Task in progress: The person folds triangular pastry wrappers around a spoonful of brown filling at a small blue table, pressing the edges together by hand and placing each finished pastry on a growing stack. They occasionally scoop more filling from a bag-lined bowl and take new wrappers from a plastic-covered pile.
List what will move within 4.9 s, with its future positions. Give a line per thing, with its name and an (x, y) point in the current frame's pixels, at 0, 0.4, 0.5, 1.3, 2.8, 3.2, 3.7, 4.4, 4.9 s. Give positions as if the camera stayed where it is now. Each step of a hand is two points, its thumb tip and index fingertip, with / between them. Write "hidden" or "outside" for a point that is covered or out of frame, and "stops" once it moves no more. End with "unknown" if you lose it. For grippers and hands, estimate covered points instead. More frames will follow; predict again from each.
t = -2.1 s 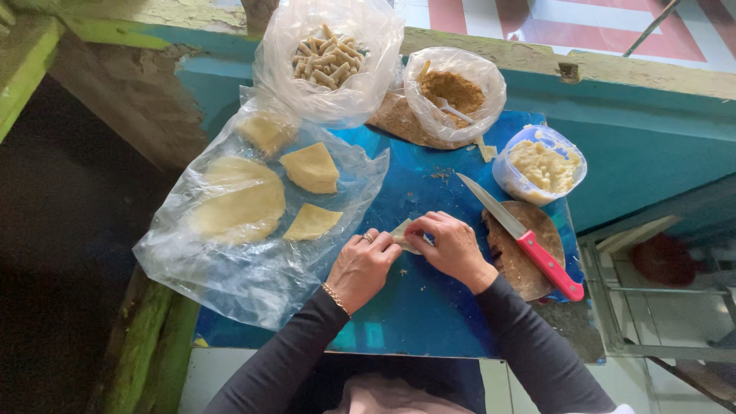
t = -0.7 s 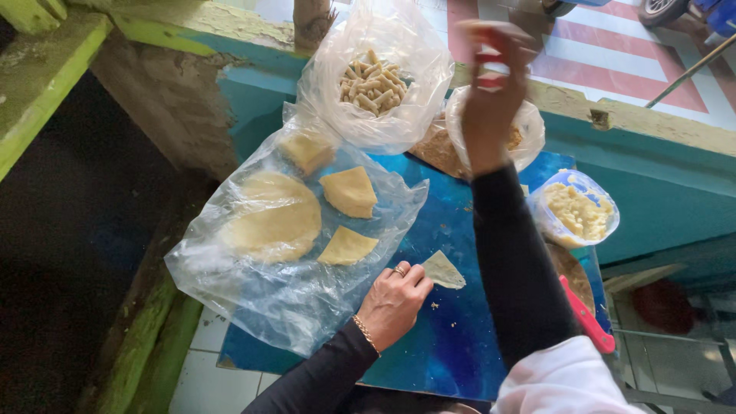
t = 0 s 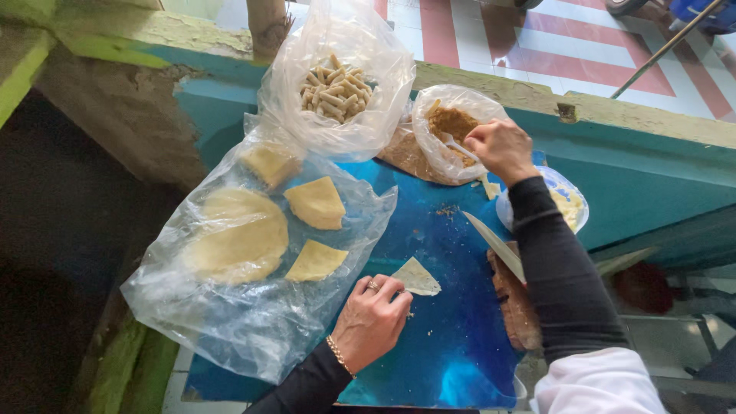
small white plastic spoon: (461, 149) (465, 145) (466, 144) (473, 136) (420, 278) (428, 274) hidden hidden hidden
left hand: (407, 309)/(403, 305) (391, 292)/(388, 283) (389, 293)/(387, 288) (399, 281)/(393, 280) (393, 273)/(388, 261) (394, 272)/(390, 262) (402, 283)/(404, 271) (404, 292)/(412, 272) (403, 290)/(413, 277)
right hand: (467, 141)/(469, 140) (452, 137)/(457, 136) (456, 128)/(461, 123) (490, 133)/(485, 134) (443, 290)/(435, 282) (457, 288)/(449, 283) (459, 200)/(462, 198) (431, 284)/(434, 273) (428, 280)/(433, 275)

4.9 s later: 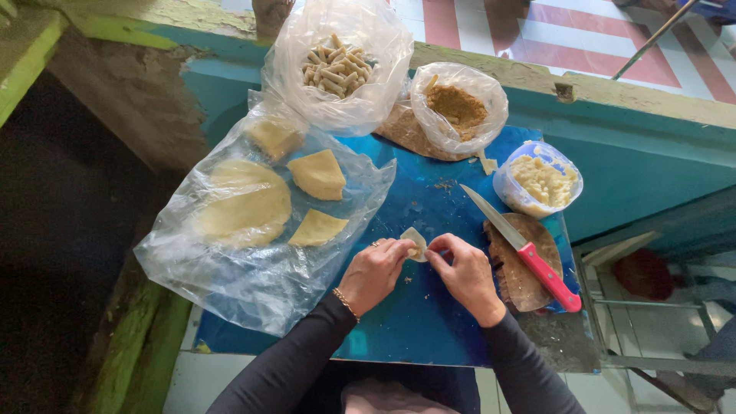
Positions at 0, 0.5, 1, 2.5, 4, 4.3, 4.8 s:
thin triangular pastry wrapper: (414, 245) (411, 239) (409, 233) (411, 238) (415, 218) (411, 114) hidden
left hand: (402, 260)/(412, 247) (403, 258)/(410, 247) (403, 241)/(402, 241) (406, 240)/(407, 243) (375, 243)/(380, 231) (301, 231)/(303, 223) (309, 236)/(303, 236)
right hand: (427, 252)/(432, 247) (417, 265)/(414, 250) (410, 248)/(414, 243) (414, 242)/(421, 235) (410, 233)/(419, 205) (422, 125)/(421, 122) (324, 250)/(319, 236)

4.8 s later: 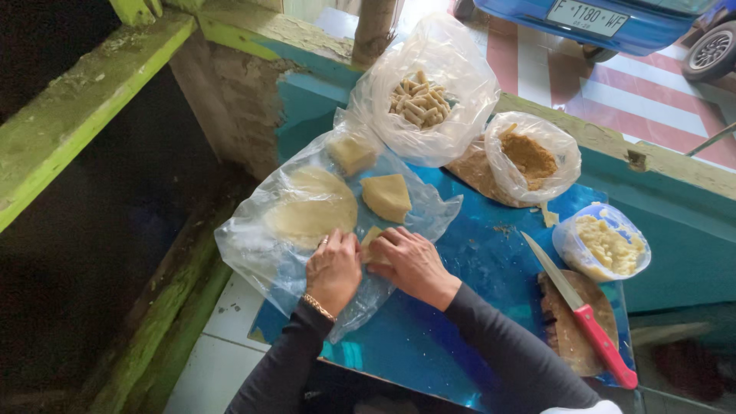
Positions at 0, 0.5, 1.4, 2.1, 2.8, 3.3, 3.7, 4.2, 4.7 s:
small stack of triangular wrappers: (371, 245) (429, 249) (435, 248) (459, 276) (456, 276) (432, 250) stops
thin triangular pastry wrapper: hidden hidden hidden hidden (486, 285) (516, 262) (471, 290) (523, 282) (499, 269)
left hand: (359, 251)/(353, 250) (422, 254)/(420, 249) (411, 240)/(420, 244) (456, 285)/(456, 284) (441, 274)/(443, 274) (416, 248)/(417, 247) stops
right hand: (373, 268)/(371, 253) (427, 264)/(428, 252) (462, 290)/(464, 269) (459, 297)/(467, 288) (497, 281)/(490, 277) (510, 282)/(512, 277) (468, 322)/(464, 304) (532, 275)/(525, 274) (502, 265)/(499, 263)

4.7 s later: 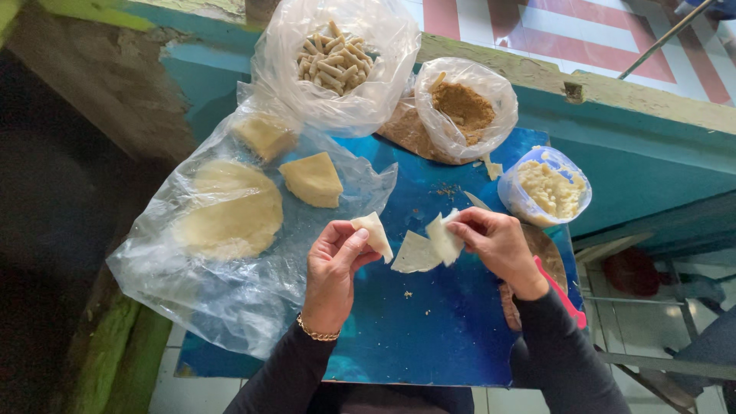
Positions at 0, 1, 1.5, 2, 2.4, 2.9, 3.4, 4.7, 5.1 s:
small stack of triangular wrappers: (374, 235) (418, 268) (422, 276) (410, 277) (416, 294) (427, 291) stops
thin triangular pastry wrapper: (444, 237) (424, 260) stops
left hand: (361, 232)/(360, 230) (407, 259)/(409, 260) (417, 272)/(412, 258) (401, 262)/(403, 254) (402, 307)/(407, 297) (402, 305)/(403, 301) (402, 306)/(401, 304) (409, 315)/(413, 300) (410, 315)/(412, 298)
right hand: (450, 229)/(448, 226) (435, 272)/(436, 262) (438, 276)/(429, 267) (441, 290)/(439, 278) (419, 313)/(419, 293) (549, 231)/(550, 218) (554, 226)/(557, 216) (455, 259)/(425, 243) (442, 264)/(410, 244)

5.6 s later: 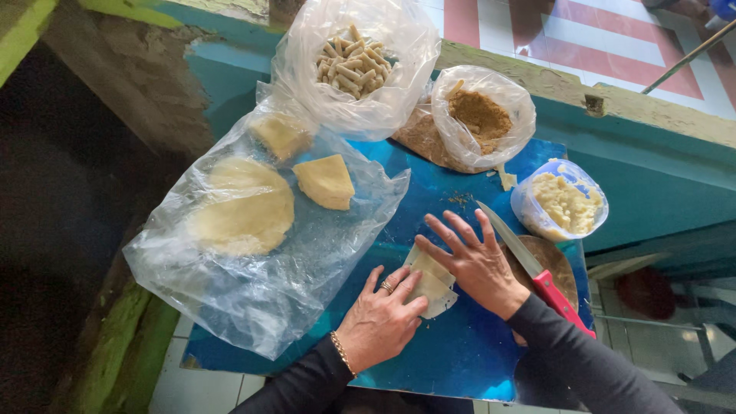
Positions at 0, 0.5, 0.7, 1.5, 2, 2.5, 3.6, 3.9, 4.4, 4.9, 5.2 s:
small white plastic spoon: hidden hidden hidden hidden hidden (471, 135) (471, 135) (474, 139) (472, 117) (494, 128) (487, 194)
small wooden spoon: (455, 91) (455, 91) (455, 91) (467, 96) (491, 109) (493, 121) (485, 107) (491, 102) stops
left hand: (415, 323)/(417, 305) (415, 324)/(418, 305) (414, 325)/(417, 305) (413, 327)/(416, 307) (416, 319)/(416, 304) (413, 315)/(414, 301) (413, 310)/(411, 300) (416, 312)/(414, 303) (411, 309)/(411, 299) (410, 304)/(410, 295) (402, 280)/(405, 271)
right hand: (447, 256)/(417, 235) (462, 286)/(426, 264) (470, 271)/(436, 248) (487, 84)/(487, 85) (523, 104)/(515, 104) (518, 110)/(511, 110) (491, 93)/(485, 94) (478, 128)/(485, 124) (486, 121)/(487, 121) (517, 130)/(505, 128) (519, 201)/(503, 197)

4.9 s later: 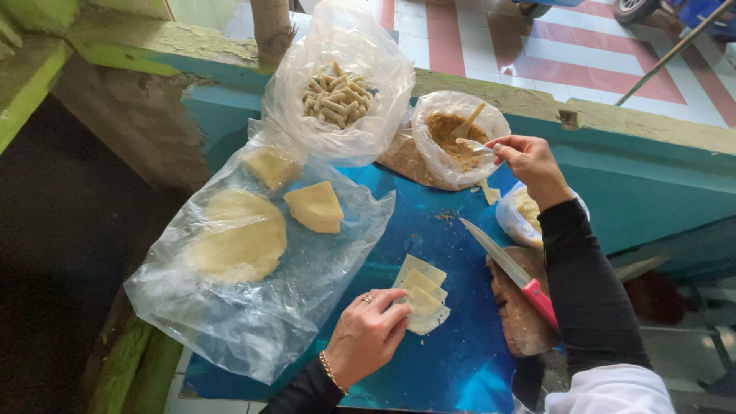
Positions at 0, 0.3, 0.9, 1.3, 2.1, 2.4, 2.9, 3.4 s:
small white plastic spoon: (475, 146) (470, 209) (428, 309) (431, 310) (466, 156) (473, 158) stops
left hand: (405, 321)/(404, 312) (395, 298)/(397, 289) (408, 299)/(408, 273) (395, 313)/(394, 301) (402, 323)/(401, 315) (411, 328)/(415, 312) (407, 333)/(413, 325) (411, 311)/(411, 310)
right hand: (498, 147)/(486, 145) (503, 214)/(488, 211) (454, 306)/(447, 300) (461, 316)/(451, 307) (472, 156)/(469, 145) (450, 305)/(456, 300) (436, 321)/(435, 312) (426, 316)/(425, 308)

